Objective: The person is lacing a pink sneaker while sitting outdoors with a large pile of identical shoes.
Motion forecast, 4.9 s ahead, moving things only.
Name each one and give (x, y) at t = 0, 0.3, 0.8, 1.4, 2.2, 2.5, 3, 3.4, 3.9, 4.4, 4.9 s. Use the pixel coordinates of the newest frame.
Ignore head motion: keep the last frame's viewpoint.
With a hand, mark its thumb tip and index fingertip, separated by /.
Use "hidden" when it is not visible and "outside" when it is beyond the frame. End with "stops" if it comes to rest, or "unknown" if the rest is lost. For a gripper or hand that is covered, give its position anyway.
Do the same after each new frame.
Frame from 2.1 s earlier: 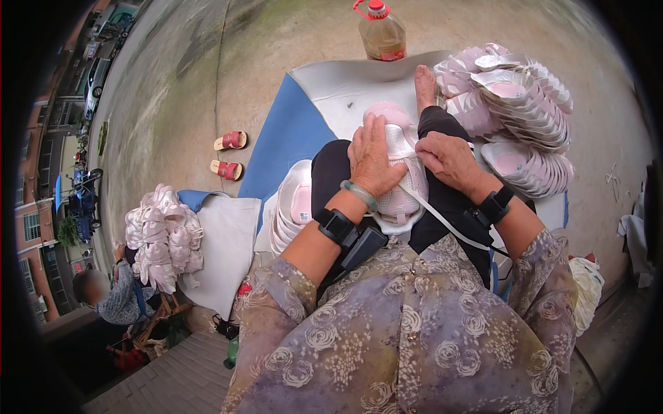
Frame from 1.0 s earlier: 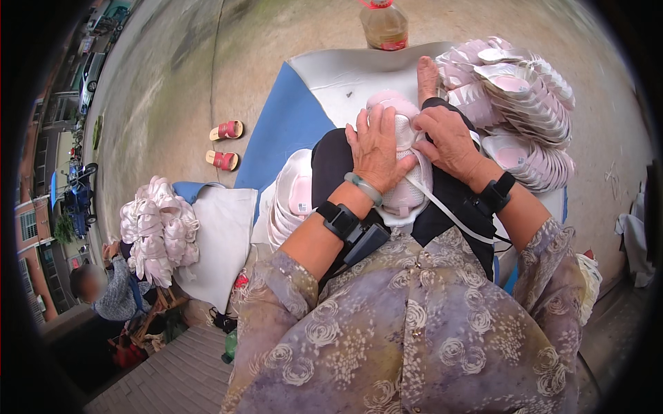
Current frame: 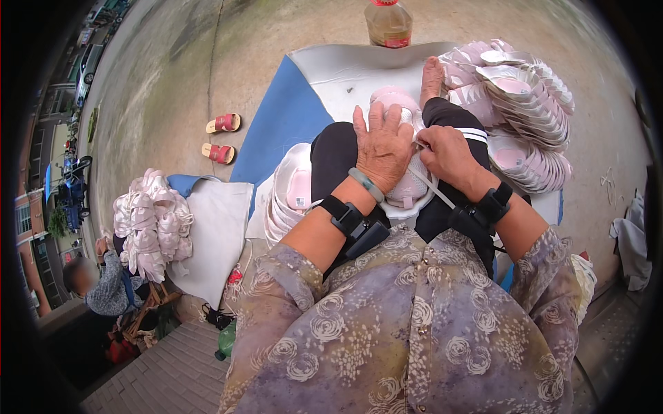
white shoelace: (418, 171) (424, 176) (411, 149) (399, 148) (398, 149) (409, 153) (438, 324) (419, 239) (514, 292) (500, 262) (464, 189)
left hand: (411, 147)/(402, 122) (417, 151)/(412, 149) (392, 175)/(387, 178) (164, 221)/(169, 230) (137, 294)/(145, 302) (124, 278)/(133, 284) (49, 246)/(42, 222) unknown
right hand: (426, 150)/(427, 146) (426, 148)/(422, 145) (430, 159)/(429, 136) (433, 138)/(434, 123) (426, 145)/(426, 140) (442, 186)/(447, 167) (646, 228)/(642, 190) unknown

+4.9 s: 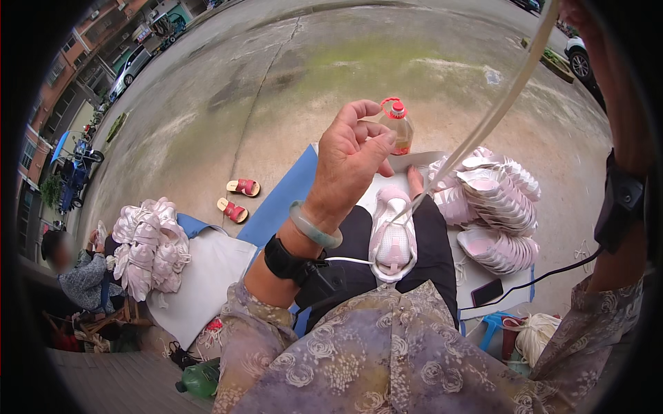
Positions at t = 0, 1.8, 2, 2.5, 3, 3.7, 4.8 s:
white shoelace: (411, 207) (400, 211) (396, 220) (394, 228) stops
left hand: (392, 136)/(381, 111) (213, 171)/(232, 169) (194, 195)/(203, 197) (221, 286)/(221, 279) (215, 293)/(208, 291) (209, 278)/(208, 278) (285, 200)/(282, 202)
right hand: (566, 9)/(548, 13) (586, 204)/(580, 198) (589, 234)/(586, 228) (575, 265)/(572, 263) (567, 277)/(566, 278) (567, 271)/(568, 271) (413, 229)/(412, 232)

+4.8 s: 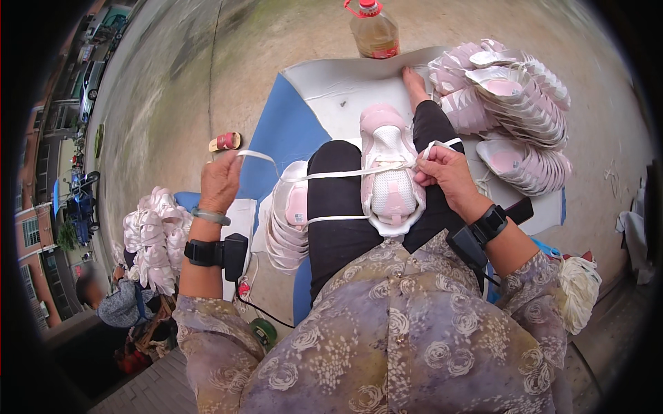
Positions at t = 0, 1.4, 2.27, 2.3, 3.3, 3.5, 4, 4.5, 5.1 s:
white shoelace: (390, 168) (386, 168) (378, 161) (379, 161) (382, 157) (379, 163) (372, 165) (373, 163) (376, 156)
left hand: (245, 164)/(243, 166) (353, 164)/(360, 171) (365, 167)/(366, 169) (366, 166)/(366, 168) (374, 162)/(360, 164) (379, 191)/(371, 165) (365, 185)/(366, 172) (365, 185)/(368, 176) (367, 181)/(367, 155)
right hand: (418, 161)/(417, 164) (391, 184)/(385, 197) (399, 184)/(387, 166) (399, 182)/(387, 164) (398, 176)/(390, 160) (391, 184)/(391, 182) (372, 180)/(381, 176) (373, 174)/(379, 171) (378, 170)/(384, 171)

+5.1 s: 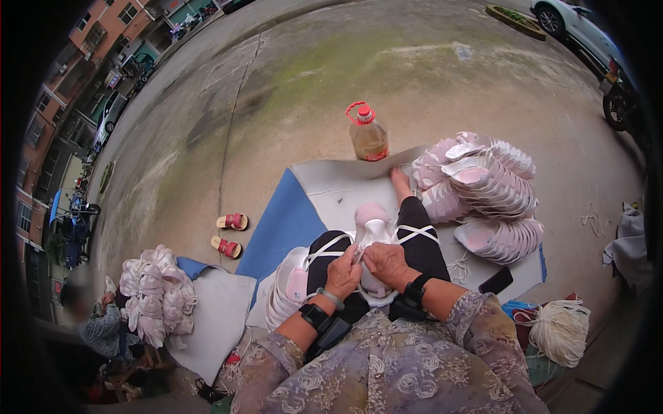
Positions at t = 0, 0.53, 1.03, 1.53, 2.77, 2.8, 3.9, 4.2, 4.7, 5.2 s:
white shoelace: (364, 245) (377, 251) (374, 252) (373, 251) (373, 252) (374, 251) (380, 254) (388, 249) stops
left hand: (357, 265)/(357, 244) (360, 268)/(352, 252) (352, 239)/(348, 234) (354, 237)/(360, 236) (360, 262)/(357, 251) (360, 261)/(358, 252) (370, 261)/(373, 254) (380, 255)/(380, 255) (383, 261)/(380, 255) (387, 258)/(383, 253)
right hand: (365, 256)/(370, 257) (503, 286)/(507, 289) (424, 270)/(424, 255) (415, 268)/(415, 266) (417, 289)/(420, 284) (415, 288)/(418, 282) (404, 269)/(406, 261) (386, 274)/(390, 247) (390, 270)/(391, 241) (394, 265)/(392, 251)

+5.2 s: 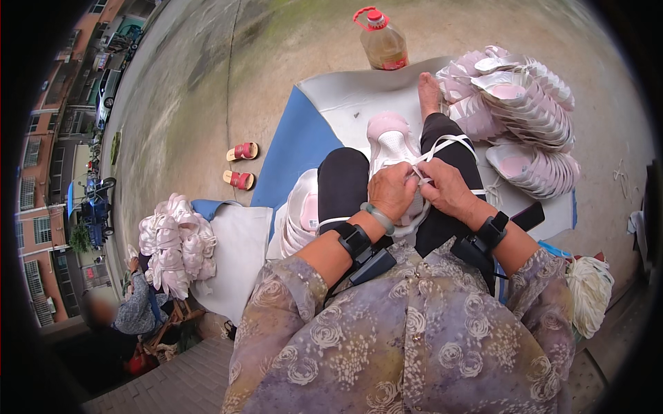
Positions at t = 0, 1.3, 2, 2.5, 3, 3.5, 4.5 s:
white shoelace: (415, 169) (399, 172) stops
left hand: (414, 178)/(410, 172) (355, 179)/(351, 175) (348, 188)/(341, 189) (355, 187)/(349, 188) (320, 188)/(316, 185) (335, 193)/(330, 192) (241, 221)/(239, 222)
right hand: (423, 187)/(420, 169) (425, 159)/(426, 153) (427, 171)/(430, 175) (427, 167)/(441, 171) (431, 163)/(439, 166) (442, 179)/(438, 160) (562, 191)/(562, 188)

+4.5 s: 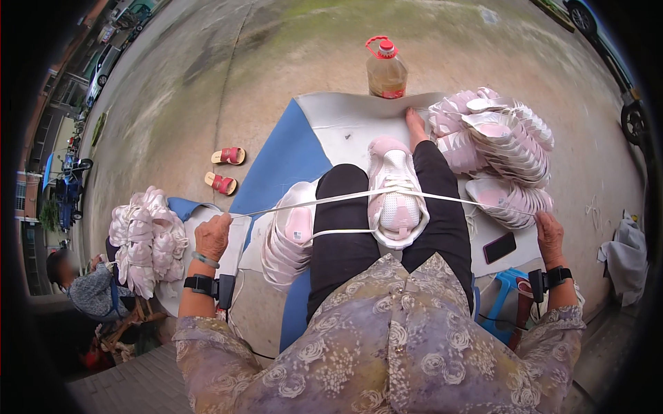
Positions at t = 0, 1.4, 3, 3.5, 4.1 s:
left hand: (228, 221)/(226, 222) (357, 184)/(355, 193) (387, 211)/(375, 183) (375, 200)/(376, 192) (379, 206)/(377, 190)
right hand: (538, 218)/(538, 215) (421, 187)/(419, 188) (402, 199)/(403, 197) (382, 201)/(385, 196) (479, 239)/(483, 239)

